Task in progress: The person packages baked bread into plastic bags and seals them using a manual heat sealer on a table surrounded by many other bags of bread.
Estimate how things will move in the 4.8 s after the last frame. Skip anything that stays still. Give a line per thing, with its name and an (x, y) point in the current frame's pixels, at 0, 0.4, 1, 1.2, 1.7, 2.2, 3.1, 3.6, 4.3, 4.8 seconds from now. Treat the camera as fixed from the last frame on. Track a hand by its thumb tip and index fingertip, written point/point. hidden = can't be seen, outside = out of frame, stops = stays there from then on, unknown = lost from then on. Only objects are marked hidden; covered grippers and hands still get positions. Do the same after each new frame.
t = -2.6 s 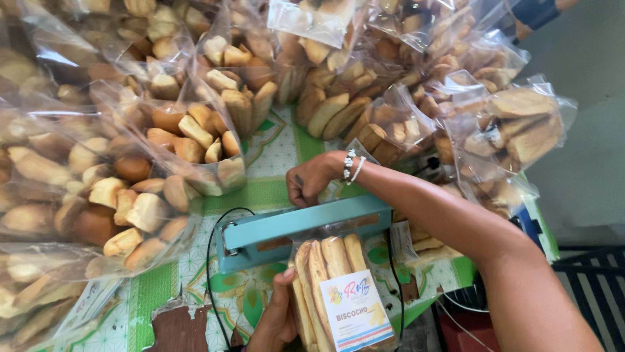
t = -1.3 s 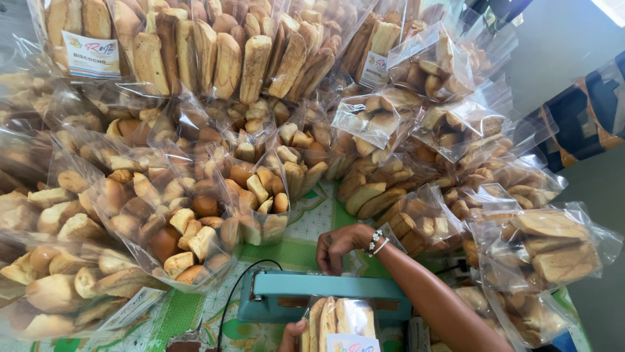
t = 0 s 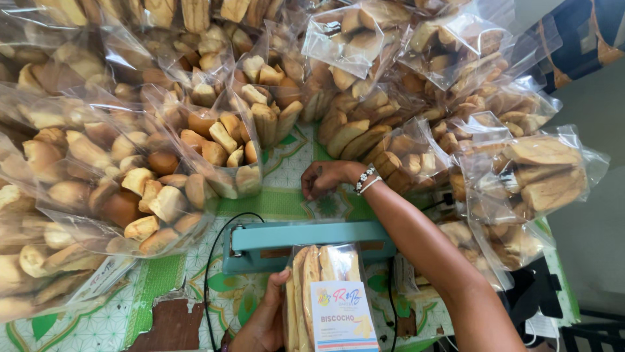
teal heat sealer: (308, 242) (308, 243) (307, 241) (307, 240) (321, 246) stops
clear bag of biscocho bread: (328, 301) (328, 301) (328, 299) (329, 299) (327, 305) outside (318, 325) (312, 317) (361, 149) (329, 172)
clear bag of biscocho bread: (220, 145) (220, 145) (220, 145) (220, 145) (220, 145) (220, 145) (220, 145) (220, 145) (220, 145) (238, 136)
left hand: (284, 268)/(320, 267) (285, 269)/(319, 270) (285, 268)/(318, 269) (284, 268)/(318, 267) (286, 274)/(317, 272) outside/(326, 263) (301, 333)/(294, 324) outside/(271, 314) (308, 185)/(244, 100) (252, 49)/(260, 45)
right hand: (311, 200)/(309, 198) (311, 198)/(310, 197) (315, 191)/(314, 190) (314, 188)/(314, 186) (314, 162)/(310, 162) (359, 334)/(362, 320) (327, 326)/(363, 315) (351, 350)/(362, 305) (376, 191)/(382, 99) (324, 145)/(326, 80)

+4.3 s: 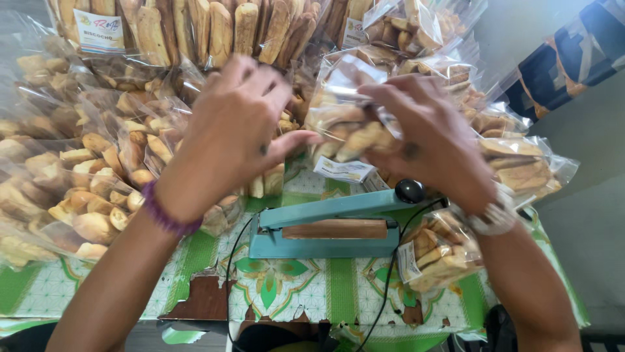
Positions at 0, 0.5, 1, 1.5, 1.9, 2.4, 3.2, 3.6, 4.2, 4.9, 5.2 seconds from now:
clear bag of biscocho bread: (352, 122) (334, 167) (338, 168) stops
clear bag of biscocho bread: (266, 174) (268, 146) (374, 182) (318, 274) (324, 275) (333, 273) (328, 292) (330, 299) (312, 265) stops
left hand: (318, 147)/(281, 96) (284, 78)/(289, 76) (405, 80)/(410, 30) (327, 324)/(278, 233) (294, 246)/(305, 231) (308, 238)/(316, 226) (314, 261)/(312, 256) (317, 275)/(316, 265) (292, 224)/(296, 217) (287, 216)/(285, 202) (304, 278)/(302, 242)
right hand: (366, 161)/(364, 94) (332, 149)/(334, 102) (391, 219)/(388, 170) (353, 324)/(354, 265) (369, 243)/(366, 222) (379, 279)/(393, 249) (363, 260)/(368, 252) (376, 264)/(374, 255) (352, 221)/(355, 212) (349, 214)/(341, 212) (336, 252)/(336, 238)

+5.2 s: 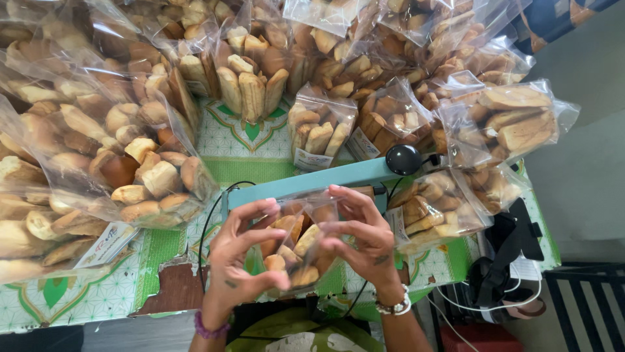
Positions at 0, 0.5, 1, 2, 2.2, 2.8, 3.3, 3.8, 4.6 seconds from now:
clear bag of biscocho bread: (296, 249) (303, 252) (303, 257) (298, 256) (298, 257) (296, 256) (309, 277) (315, 274) (299, 272)
left hand: (289, 275)/(283, 234) (287, 250)/(289, 228) (266, 242)/(253, 211) (281, 245)/(278, 240) (284, 256)/(286, 242) (274, 243)/(265, 249) (292, 270)/(273, 261) (320, 263)/(318, 251) (289, 262)/(283, 221)
right hand: (324, 244)/(323, 224) (337, 235)/(323, 225) (334, 222)/(334, 202) (328, 237)/(327, 228) (324, 248)/(316, 237) (321, 232)/(325, 228) (340, 263)/(355, 240) (348, 266)/(336, 216) (319, 261)/(320, 252)

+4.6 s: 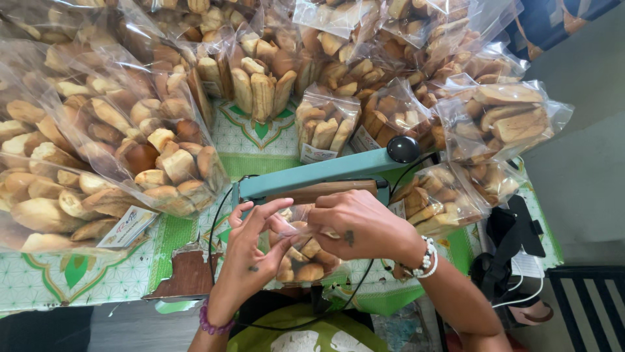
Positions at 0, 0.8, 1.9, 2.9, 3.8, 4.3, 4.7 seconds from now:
teal heat sealer: (314, 179) (314, 179) (314, 179) (314, 179) (314, 179) (311, 187) (306, 190)
clear bag of biscocho bread: (305, 249) (303, 247) (310, 280) (374, 233) (324, 242) (326, 236) (320, 243)
left hand: (295, 242)/(291, 202) (293, 239)/(279, 221) (290, 284)/(276, 204) (333, 200)/(359, 203) (289, 222)/(319, 226) (281, 221)/(321, 221) (273, 231)/(311, 234)
right hand: (323, 239)/(324, 230) (323, 230)/(329, 225) (334, 273)/(340, 265) (380, 194)/(373, 188) (317, 189)/(314, 190) (315, 180)/(310, 177) (314, 183)/(307, 185)

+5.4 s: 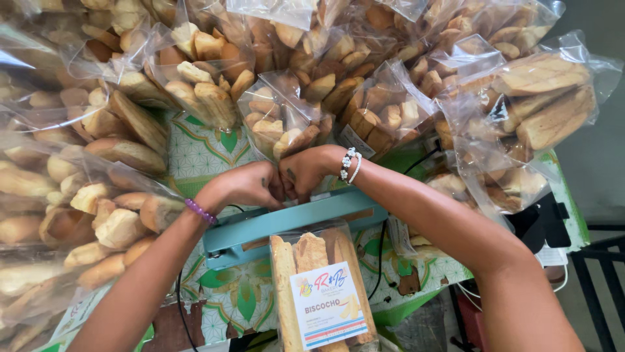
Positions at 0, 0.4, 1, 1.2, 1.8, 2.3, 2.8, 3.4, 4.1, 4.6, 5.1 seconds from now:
teal heat sealer: (296, 225) (296, 223) (289, 224) (288, 224) (292, 222) (293, 222) (310, 215) (302, 219) (305, 219) (305, 244) (305, 244)
clear bag of biscocho bread: (320, 291) (316, 289) (315, 291) (316, 288) (314, 286) (316, 285) (316, 285) (316, 285) (316, 285) (321, 293) outside
left hand: (278, 211)/(279, 204) (275, 209)/(276, 204) (277, 210)/(276, 206) (275, 211)/(275, 207) (281, 211)/(277, 206) (290, 189)/(285, 184) (303, 207)/(287, 199) (297, 202)/(288, 184) (271, 245)/(255, 243) (294, 302)/(297, 262) outside/(290, 271)
right hand: (305, 205)/(300, 200) (290, 205)/(298, 200) (325, 187)/(332, 180) (327, 181)/(330, 179) (323, 186)/(332, 185) (325, 188)/(332, 185) (327, 190)/(334, 185) (330, 192)/(337, 185) (328, 192)/(337, 183) (351, 209)/(335, 181) (350, 307)/(345, 300)

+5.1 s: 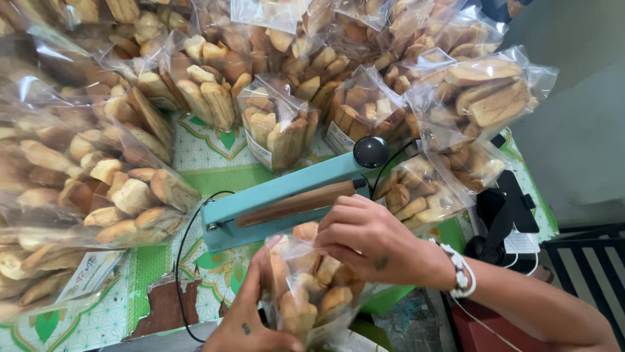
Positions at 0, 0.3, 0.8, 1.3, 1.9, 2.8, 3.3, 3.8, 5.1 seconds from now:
clear bag of biscocho bread: (311, 288) (306, 284) (289, 282) (298, 298) (416, 42) (435, 17) stops
clear bag of biscocho bread: (122, 194) (122, 194) (122, 194) (122, 194) (122, 194) (157, 162) (328, 154) (273, 192) (276, 192)
left hand: (303, 344)/(276, 237) (302, 275)/(300, 265) (277, 291)/(255, 281) (270, 281)/(258, 249) (272, 246)/(247, 194) unknown
right hand: (324, 255)/(320, 246) (316, 275)/(310, 262) (315, 270)/(340, 251) (342, 345)/(317, 223) (397, 82)/(401, 6) (266, 215)/outside (381, 207)/(353, 149) (394, 177)/(381, 169) (367, 250)/(327, 249)

